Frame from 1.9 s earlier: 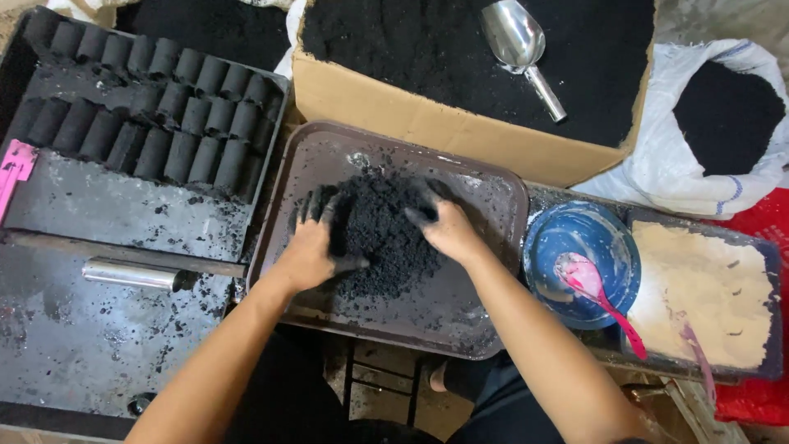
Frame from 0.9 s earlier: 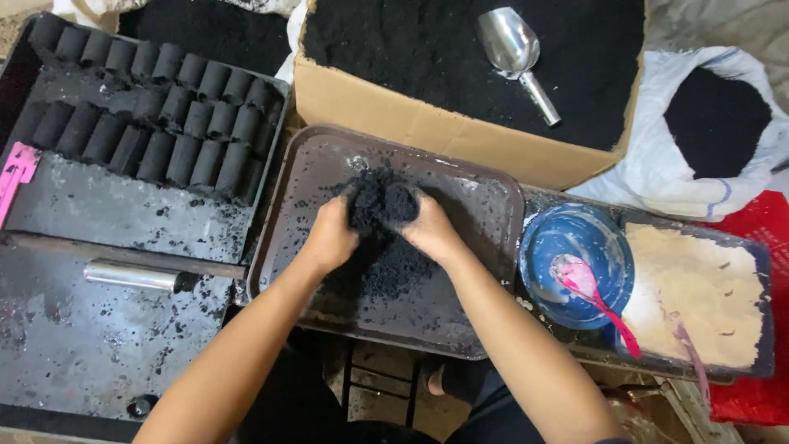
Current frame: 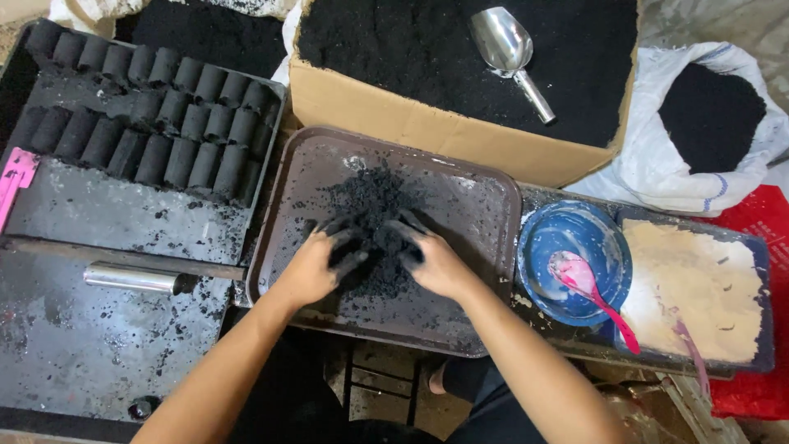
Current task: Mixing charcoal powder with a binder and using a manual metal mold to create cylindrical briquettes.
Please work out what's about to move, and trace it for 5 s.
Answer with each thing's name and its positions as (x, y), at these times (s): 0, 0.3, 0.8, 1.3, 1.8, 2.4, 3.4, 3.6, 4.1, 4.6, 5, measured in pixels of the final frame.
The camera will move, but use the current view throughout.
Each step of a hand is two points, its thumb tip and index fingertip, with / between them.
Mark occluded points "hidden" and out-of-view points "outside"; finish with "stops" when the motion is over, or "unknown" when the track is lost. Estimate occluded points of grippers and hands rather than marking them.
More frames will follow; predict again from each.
damp black charcoal mixture: (375, 229) (371, 219) (375, 236) (373, 220) (380, 231) (382, 224) (375, 224) (373, 228) (370, 219) (373, 209) (375, 220)
left hand: (353, 261)/(363, 249) (378, 249)/(360, 245) (344, 282)/(351, 246) (350, 243)/(357, 206) (381, 252)/(391, 224) (353, 243)/(357, 230) (343, 285)/(339, 257) (309, 305)/(314, 275) (322, 271)/(317, 249) (368, 201)/(363, 174) (366, 156)/(361, 159)
right hand: (403, 256)/(392, 227) (388, 259)/(402, 235) (376, 283)/(376, 220) (392, 245)/(393, 206) (393, 235)/(389, 209) (405, 228)/(400, 215) (376, 248)/(392, 224) (411, 321)/(413, 279) (401, 268)/(410, 219) (399, 203)/(393, 192) (376, 171)/(369, 164)

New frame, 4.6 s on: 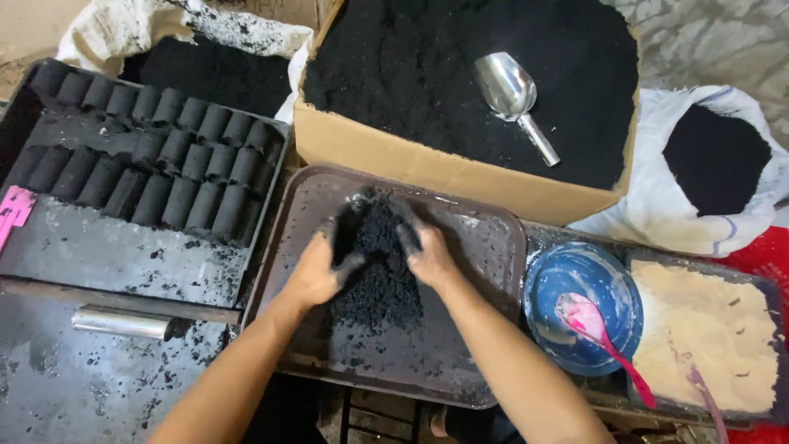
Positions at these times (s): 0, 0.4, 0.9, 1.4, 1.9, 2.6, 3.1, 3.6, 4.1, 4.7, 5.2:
damp black charcoal mixture: (376, 257) (378, 266) (375, 266) (375, 261) (381, 268) (377, 274) (381, 264) (389, 271) (386, 267) (380, 275) (377, 273)
left hand: (371, 251)/(366, 221) (370, 202)/(365, 202) (343, 220)/(336, 219) (350, 197)/(345, 199) (376, 213)/(372, 206) (353, 277)/(368, 232) (354, 280)/(368, 243) (378, 301)/(378, 299) (349, 289)/(355, 277) (353, 284)/(369, 255) (353, 327)/(373, 280)
right hand: (403, 249)/(397, 236) (380, 216)/(372, 207) (379, 209)/(372, 201) (410, 224)/(409, 210) (395, 225)/(390, 214) (405, 274)/(393, 245) (400, 285)/(395, 253) (387, 283)/(389, 268) (419, 281)/(417, 268) (396, 288)/(400, 258) (398, 325)/(391, 290)

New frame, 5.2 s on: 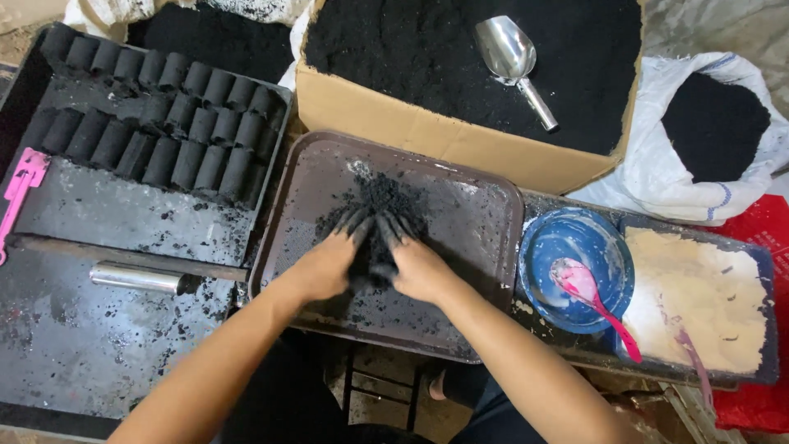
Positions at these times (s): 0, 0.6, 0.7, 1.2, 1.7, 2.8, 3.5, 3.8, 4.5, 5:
damp black charcoal mixture: (376, 227) (374, 232) (379, 232) (371, 228) (376, 222) (378, 233) (369, 245) (370, 233) (379, 232) (377, 234)
left hand: (353, 275)/(372, 233) (335, 285)/(337, 257) (335, 284)/(339, 246) (362, 252)/(366, 208) (351, 232)/(356, 213) (325, 287)/(329, 259) (340, 277)/(347, 245) (345, 262)/(359, 225) (337, 273)/(342, 234) (353, 265)/(369, 236)
right hand: (396, 275)/(390, 244) (404, 265)/(406, 236) (406, 250)/(411, 224) (374, 241)/(376, 209) (384, 225)/(388, 206) (409, 228)/(406, 197) (382, 242)/(384, 228) (380, 226)/(371, 195) (379, 254)/(404, 225) (368, 266)/(376, 220)

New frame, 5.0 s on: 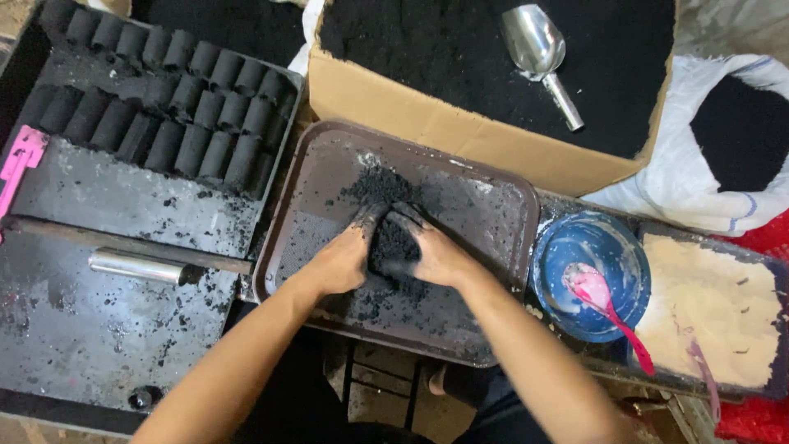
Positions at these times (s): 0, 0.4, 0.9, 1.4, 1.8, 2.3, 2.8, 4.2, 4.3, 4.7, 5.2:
left hand: (364, 264)/(381, 235) (357, 258)/(373, 231) (358, 244)/(375, 209) (390, 254)/(404, 221) (357, 246)/(360, 235) (385, 287)/(373, 241) (326, 294)/(328, 285) (343, 280)/(335, 247) (344, 277)/(339, 245) (376, 295)/(369, 260) (397, 239)/(391, 202)
right hand: (382, 270)/(391, 220) (416, 263)/(409, 225) (398, 253)/(402, 216) (407, 253)/(398, 217) (420, 243)/(423, 226) (423, 277)/(426, 233) (428, 327)/(419, 274) (440, 274)/(446, 231) (430, 260)/(437, 222) (405, 273)/(408, 248) (417, 233)/(413, 224)

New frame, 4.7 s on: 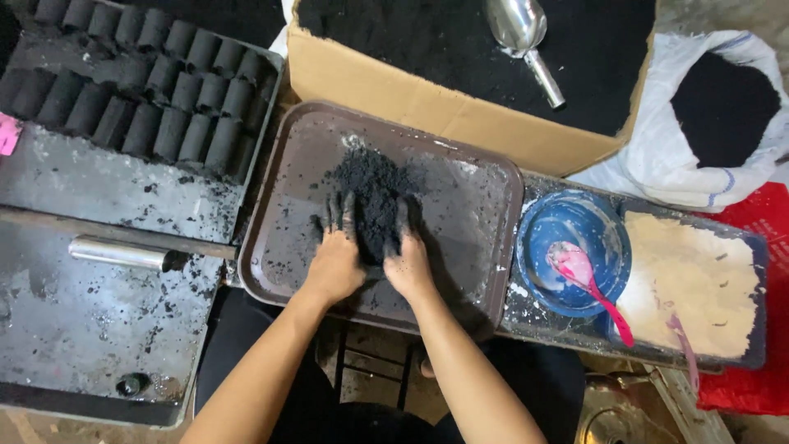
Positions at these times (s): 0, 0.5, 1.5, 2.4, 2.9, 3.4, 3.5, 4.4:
damp black charcoal mixture: (374, 207) (374, 194) (363, 208) (370, 208) (373, 216) (363, 219) stops
left hand: (358, 269)/(351, 235) (375, 208)/(368, 173) (346, 149)/(348, 144) (340, 169)/(340, 158) (366, 183)/(364, 156) (340, 256)/(339, 223) (332, 249)/(335, 223) (336, 245)/(346, 214)
right hand: (386, 246)/(390, 222) (398, 206)/(394, 198) (367, 177)/(356, 171) (399, 187)/(395, 179) (372, 205)/(372, 195) (376, 240)/(368, 191) (377, 246)/(357, 190) (371, 225)/(381, 197)

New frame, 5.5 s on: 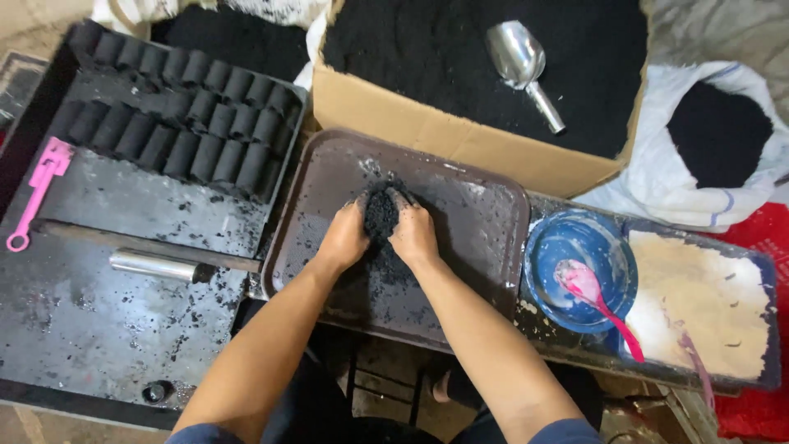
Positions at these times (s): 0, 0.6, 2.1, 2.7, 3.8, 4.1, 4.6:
left hand: (367, 232)/(376, 195) (354, 235)/(360, 204) (370, 258)/(372, 235) (386, 233)/(365, 197) (359, 231)/(370, 200) (367, 224)/(372, 192) (397, 241)/(396, 206)
right hand: (395, 228)/(395, 191) (395, 232)/(402, 217) (393, 254)/(385, 213) (395, 217)/(400, 213) (402, 243)/(398, 207) (395, 227)/(405, 198) (402, 213)/(401, 207)

